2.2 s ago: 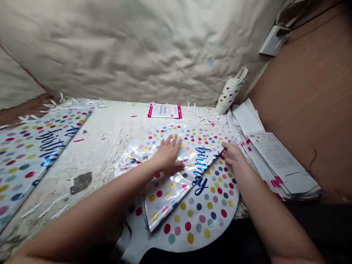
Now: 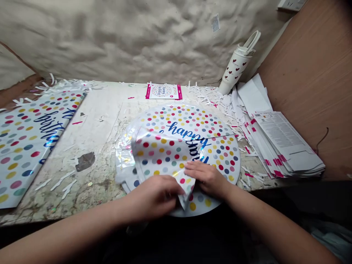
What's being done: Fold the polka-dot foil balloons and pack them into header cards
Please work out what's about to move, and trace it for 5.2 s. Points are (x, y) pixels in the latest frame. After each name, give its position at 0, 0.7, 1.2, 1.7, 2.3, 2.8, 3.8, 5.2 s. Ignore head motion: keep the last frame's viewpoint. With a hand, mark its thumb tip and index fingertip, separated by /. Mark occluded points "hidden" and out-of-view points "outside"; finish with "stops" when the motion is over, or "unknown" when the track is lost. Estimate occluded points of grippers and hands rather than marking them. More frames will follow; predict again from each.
polka-dot foil birthday balloon: (168, 163) (168, 176) (169, 176) (171, 173) (171, 167) (173, 179) (164, 166) (179, 187)
left hand: (174, 194)/(184, 197) (127, 127)/(121, 123) (134, 131)/(133, 131) (153, 137)/(156, 128) (184, 166)/(190, 150) (180, 171)/(183, 151) (153, 172)/(161, 155) (162, 184)/(178, 174)
right hand: (195, 177)/(183, 172) (196, 186)/(185, 182) (197, 186)/(185, 182) (198, 181)/(187, 180) (202, 158)/(198, 163) (197, 177)/(191, 174) (192, 150)/(196, 158) (198, 181)/(206, 155)

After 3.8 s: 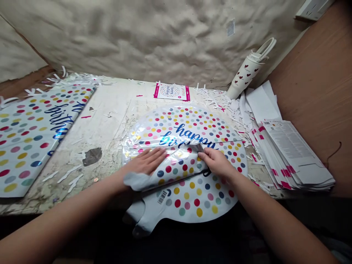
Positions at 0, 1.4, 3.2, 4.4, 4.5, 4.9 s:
polka-dot foil birthday balloon: (171, 167) (185, 190) (181, 155) (223, 155) (223, 157) (220, 165)
white and pink header card sleeve: (296, 150) (296, 150) (303, 148) (177, 174) (179, 178) (179, 175)
left hand: (158, 172)/(167, 155) (168, 185)/(184, 176) (177, 156)/(177, 145) (195, 170)/(196, 169) (201, 167)/(202, 164) (202, 171)/(201, 167)
right hand: (199, 153)/(202, 161) (205, 185)/(216, 159) (286, 144)/(286, 141) (228, 159)/(226, 156) unknown

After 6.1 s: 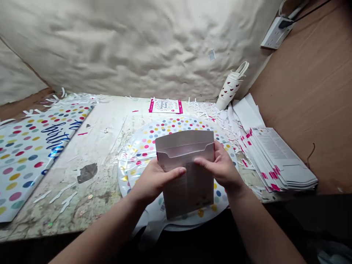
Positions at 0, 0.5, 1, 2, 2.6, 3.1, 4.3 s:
white and pink header card sleeve: (187, 175) (188, 195) (191, 197) (201, 191) (202, 193) (182, 175) (165, 161)
left hand: (182, 168)/(184, 154) (175, 175)/(175, 187) (181, 177)/(180, 195) (187, 179)/(188, 198) (190, 181)/(191, 200) (164, 175)/(155, 149) (145, 179)/(145, 180)
right hand: (199, 156)/(198, 144) (178, 173)/(175, 176) (183, 175)/(180, 180) (215, 162)/(213, 166) (215, 163)/(211, 164) (197, 180)/(184, 166) (178, 184)/(168, 177)

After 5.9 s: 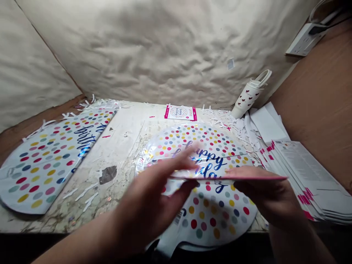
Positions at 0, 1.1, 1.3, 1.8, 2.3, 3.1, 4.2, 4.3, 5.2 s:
white and pink header card sleeve: (228, 177) (181, 113) stops
polka-dot foil birthday balloon: (201, 167) (197, 171) (197, 176) (198, 177) (197, 177) (199, 178) (197, 176) (196, 172) (193, 177)
right hand: (237, 184)/(235, 167) (225, 227)/(209, 217) (223, 231)/(210, 226) (205, 225)/(203, 216) (205, 207)/(206, 215) (200, 204)/(207, 208) (219, 226)/(200, 200) (237, 220)/(221, 189) (248, 210)/(236, 191)

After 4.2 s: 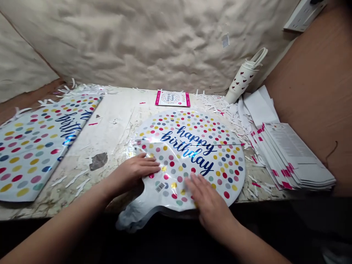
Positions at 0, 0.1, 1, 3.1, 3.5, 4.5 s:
polka-dot foil birthday balloon: (188, 158) (187, 154) (184, 159) (163, 135) (161, 132) hidden
left hand: (146, 173)/(162, 169) (150, 177)/(162, 175) (142, 179)/(161, 175) (177, 182)/(180, 172) (134, 145)/(139, 146) (147, 144)/(149, 148)
right hand: (209, 200)/(191, 179) (226, 194)/(211, 169) (236, 185)/(225, 170) (143, 163)/(131, 149) (146, 152)/(147, 150) unknown

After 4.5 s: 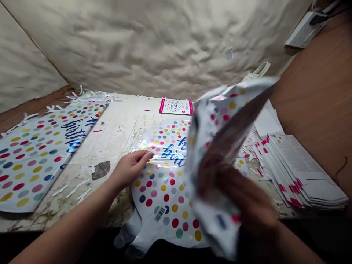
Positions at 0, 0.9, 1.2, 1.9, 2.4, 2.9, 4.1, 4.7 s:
polka-dot foil birthday balloon: hidden (184, 190) (183, 185) (185, 190) (181, 171) (185, 172) (203, 182) (190, 176)
left hand: (152, 154)/(154, 157) (171, 143)/(170, 143) (168, 135)/(167, 138) (198, 180)/(211, 170) (159, 171)/(166, 157) (188, 213)/(187, 182) (185, 191)/(184, 197) (176, 172)/(172, 169)

